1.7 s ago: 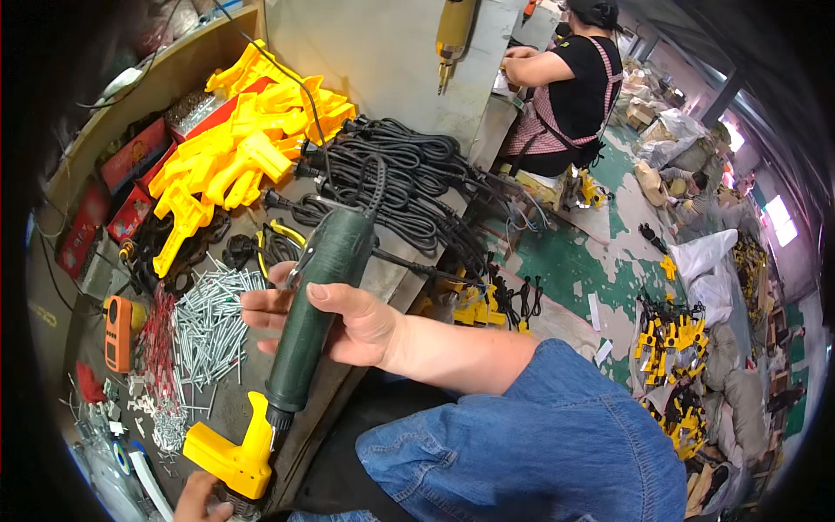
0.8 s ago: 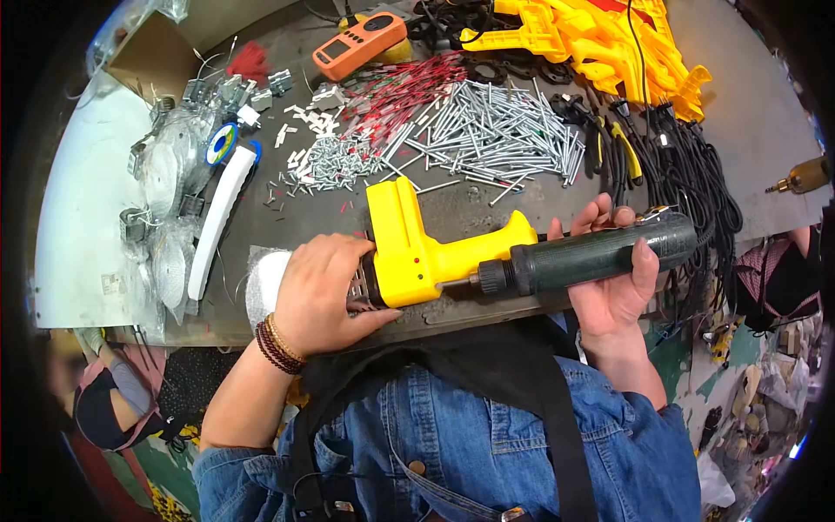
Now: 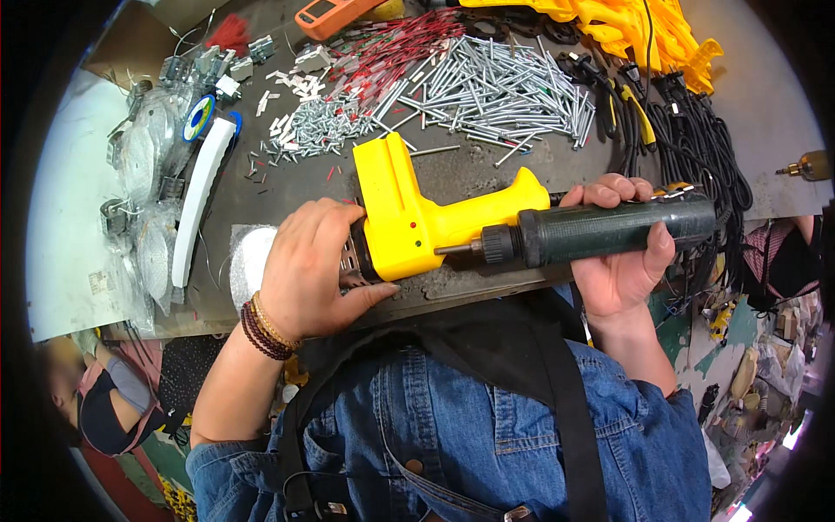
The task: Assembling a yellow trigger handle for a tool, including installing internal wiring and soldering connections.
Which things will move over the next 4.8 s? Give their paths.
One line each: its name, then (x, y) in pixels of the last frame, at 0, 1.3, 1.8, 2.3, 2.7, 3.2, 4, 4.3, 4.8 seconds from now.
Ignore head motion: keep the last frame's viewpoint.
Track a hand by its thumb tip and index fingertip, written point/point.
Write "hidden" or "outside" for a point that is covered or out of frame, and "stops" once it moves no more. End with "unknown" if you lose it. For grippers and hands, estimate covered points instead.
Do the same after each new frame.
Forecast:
dark green electric screwdriver: (600, 231) (588, 178) (586, 165) (701, 98) stops
assembled yellow tool with wrapped head and cord: (399, 235) (401, 236) (402, 235) (401, 242) (219, 211) (236, 187) (221, 191) (221, 191) (241, 187)
bubble-wrapped round tool head with metal neck: hidden hidden hidden hidden hidden hidden (107, 246) (268, 267) (324, 260)
left hand: (378, 286)/(363, 213) (384, 292)/(365, 218) (381, 297)/(366, 219) (352, 301)/(330, 236) (254, 291)/(207, 247) (265, 249)/(219, 224) (117, 236)/(84, 226) (365, 259)/(342, 188) (265, 268)/(218, 245)
right hand: (665, 238)/(649, 194) (659, 167)/(632, 133) (663, 142)/(619, 114) (626, 90)/(601, 72) (568, 56)/(550, 40) outside outside outside outside

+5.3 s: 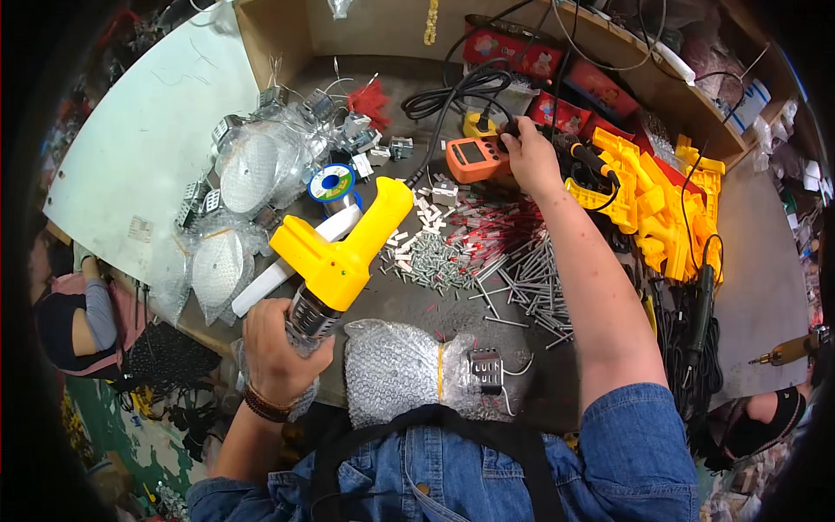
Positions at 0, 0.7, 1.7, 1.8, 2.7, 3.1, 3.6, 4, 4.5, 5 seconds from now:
assembled yellow tool with wrapped head and cord: (335, 271) (346, 272) (281, 460) (252, 473) hidden hidden hidden hidden hidden hidden
bubble-wrapped round tool head with metal neck: (411, 373) (411, 373) (411, 373) (411, 373) (411, 373) (400, 363) (396, 368) (383, 369) (387, 369) (438, 406)
black plastic ring: hidden hidden hidden hidden hidden (610, 360) (505, 384) (473, 394) (484, 396) (495, 395)
yellow plastic handle half: hidden hidden hidden hidden hidden hidden hidden hidden (626, 243) (457, 343)
left hand: (321, 340)/(295, 306) (331, 340)/(302, 294) (180, 470)/(196, 487) (158, 485)/(177, 500) (284, 466)/(278, 460) (496, 400)/(504, 381) (494, 400)/(500, 369) (479, 412)/(493, 365) (486, 422)/(505, 355) (435, 376)/(427, 311)
right hand: (505, 135)/(512, 122) (505, 132)/(513, 119) (595, 264)/(588, 248) (633, 238)/(630, 229) (666, 255)/(666, 249) (632, 370)/(624, 353) (518, 410)/(517, 393) (551, 316)/(541, 307) (628, 266)/(621, 244) (561, 336)/(565, 327)

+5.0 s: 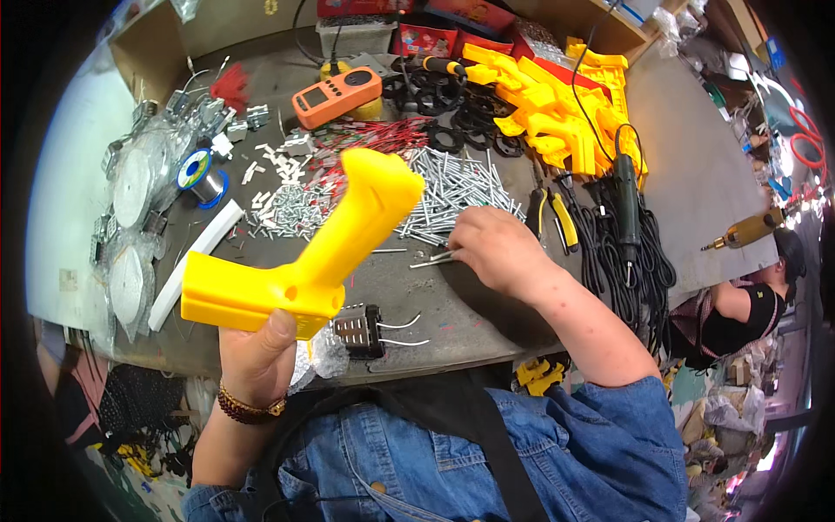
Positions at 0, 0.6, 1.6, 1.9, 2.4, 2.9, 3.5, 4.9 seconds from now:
dark green electric screwdriver: (628, 211) (628, 211) (628, 211) (628, 211) (628, 211) (628, 211) (628, 211) (612, 299)
bubble-wrapped round tool head with metal neck: (311, 352) (311, 352) (311, 352) (311, 352) (301, 345) (293, 339) (282, 327) (292, 324)
yellow plastic handle half: (303, 281) (310, 299) (348, 305) (370, 312) (334, 299) (456, 312) (433, 318) (418, 317)
long silver screws: (440, 257) (434, 292) (406, 297) (400, 331) hidden hidden hidden hidden
left hand: (279, 319)/(272, 257) (288, 329)/(291, 271) (348, 349)/(338, 304) (370, 355)/(355, 315) (313, 329)/(297, 285) (320, 336)/(315, 262) (381, 361)/(382, 295) (412, 351)/(415, 294)
right hand: (456, 256)/(458, 246) (449, 293)/(449, 283) (407, 320)/(407, 298) (401, 338)/(416, 307) (374, 332)/(370, 291) (476, 332)/(466, 318) (480, 340)/(463, 308) (651, 277)/(634, 258)

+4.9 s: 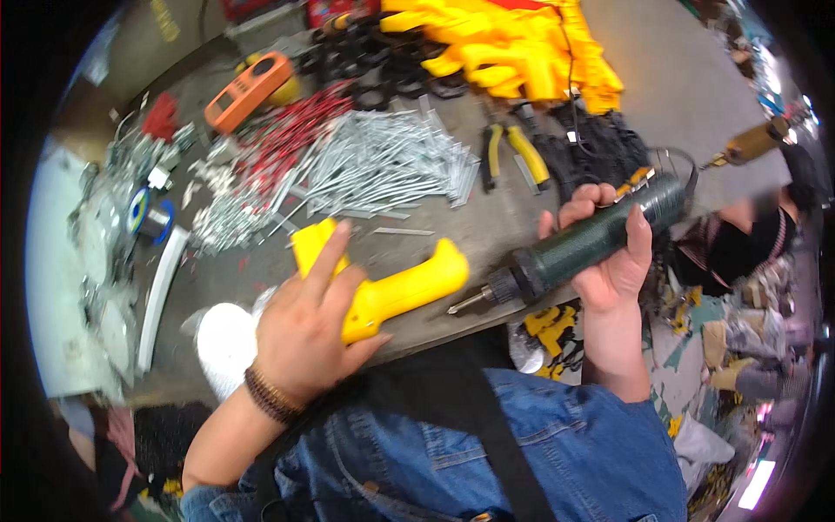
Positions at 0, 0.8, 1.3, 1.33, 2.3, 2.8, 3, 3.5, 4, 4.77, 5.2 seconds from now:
dark green electric screwdriver: (590, 243) (521, 272) (514, 277) (512, 276) (511, 280) (521, 277) (509, 284) (526, 277) (534, 253) (506, 241) (504, 238)
bubble-wrapped round tool head with metal neck: (237, 342) (231, 351) (230, 352) (229, 352) (212, 357) (215, 355) (214, 347) (231, 342) (216, 343) (200, 336) (194, 346)
yellow plastic handle half: (365, 303) (367, 302) (368, 303) (366, 303) (352, 303) (363, 301) (350, 303) (340, 296) (358, 310) (354, 317) (350, 317)
left hand: (370, 340)/(354, 280) (369, 341)/(356, 279) (368, 342)/(356, 283) (368, 342)/(356, 283) (329, 361)/(300, 294) (332, 360)/(309, 296) (320, 359)/(298, 301) (311, 356)/(283, 291) (318, 330)/(301, 240) (328, 361)/(299, 238) (332, 373)/(299, 239)
right hand: (636, 208)/(610, 187) (566, 252)/(555, 224) (583, 258)/(536, 226) (585, 259)/(538, 226) (565, 273)/(539, 225) (575, 274)/(554, 222) (550, 282)/(536, 235) (536, 279)/(522, 233) (583, 250)/(561, 203) (558, 225)/(531, 186) (556, 222)/(526, 186)

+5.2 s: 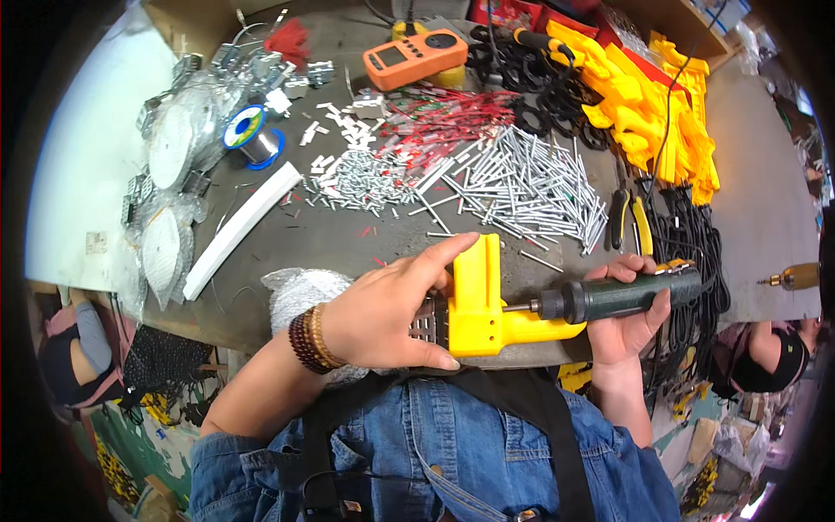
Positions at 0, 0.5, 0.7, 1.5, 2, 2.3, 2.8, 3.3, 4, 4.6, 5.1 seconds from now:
dark green electric screwdriver: (622, 296) (672, 240) (670, 247) (670, 247) (670, 247) (670, 247) (670, 247) (665, 231) (658, 217) stops
bubble-wrapped round tool head with metal neck: (317, 307) (265, 313) (312, 295) (335, 298) (335, 298) (335, 298) (321, 271) (322, 303) (305, 293) stops
black plastic ring: (442, 322) (456, 303) (438, 318) (443, 272) (443, 272) (443, 272) (436, 264) (402, 279) hidden hidden hidden
yellow plastic handle half: (483, 324) (524, 323) (493, 316) (486, 277) (486, 277) (486, 277) (483, 270) (453, 284) (465, 289) stops
white strip of green stickers: (237, 227) (237, 227) (237, 227) (347, 319) (324, 297) (321, 289) (247, 217) stops
left hand: (449, 372)/(462, 233) (392, 311)/(421, 273) (369, 318)/(382, 265) (319, 296)/(353, 234) (404, 321)/(406, 301) (385, 310)/(390, 303) (412, 296)/(425, 230) (427, 374)/(419, 358) (446, 301)/(436, 292) (442, 304)/(432, 271) (443, 284)/(433, 272)
right hand: (670, 301)/(655, 262) (675, 232)/(686, 200) (540, 332)/(534, 285) (495, 309)/(480, 293) (479, 351)/(477, 320) (474, 343)/(476, 334) (496, 346)/(489, 327) (662, 239)/(670, 235) (427, 144)/(429, 135) (446, 104)/(443, 96) (440, 85)/(441, 77)

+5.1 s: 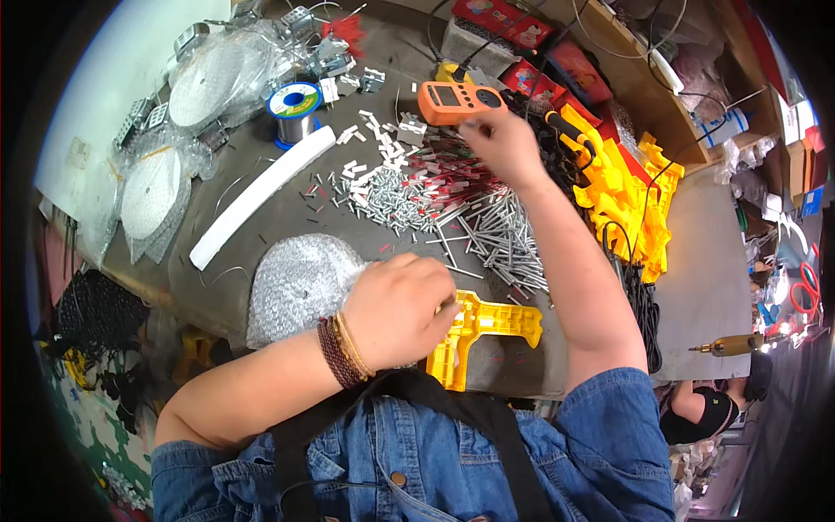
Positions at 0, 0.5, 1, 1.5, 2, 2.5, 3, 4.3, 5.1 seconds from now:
thin red wire with indicator light: (466, 138) (488, 315) (480, 301) (480, 279) (471, 284) (472, 312) (476, 282) (485, 280) (488, 278)
left hand: (447, 308)/(441, 296) (453, 288)/(445, 282) (453, 287)/(437, 285) (459, 283)/(449, 281) (456, 281)/(447, 279) (449, 314)/(442, 285) (436, 306)/(433, 294) (458, 330)/(461, 319) (458, 305)/(452, 296)
right hand: (474, 134)/(474, 126) (496, 314)/(497, 303) (475, 308)/(485, 291) (485, 305)/(488, 288) (489, 331)/(495, 327) (484, 315)/(498, 308) (464, 324)/(486, 306) (494, 310)/(499, 315) (501, 284)/(508, 280)

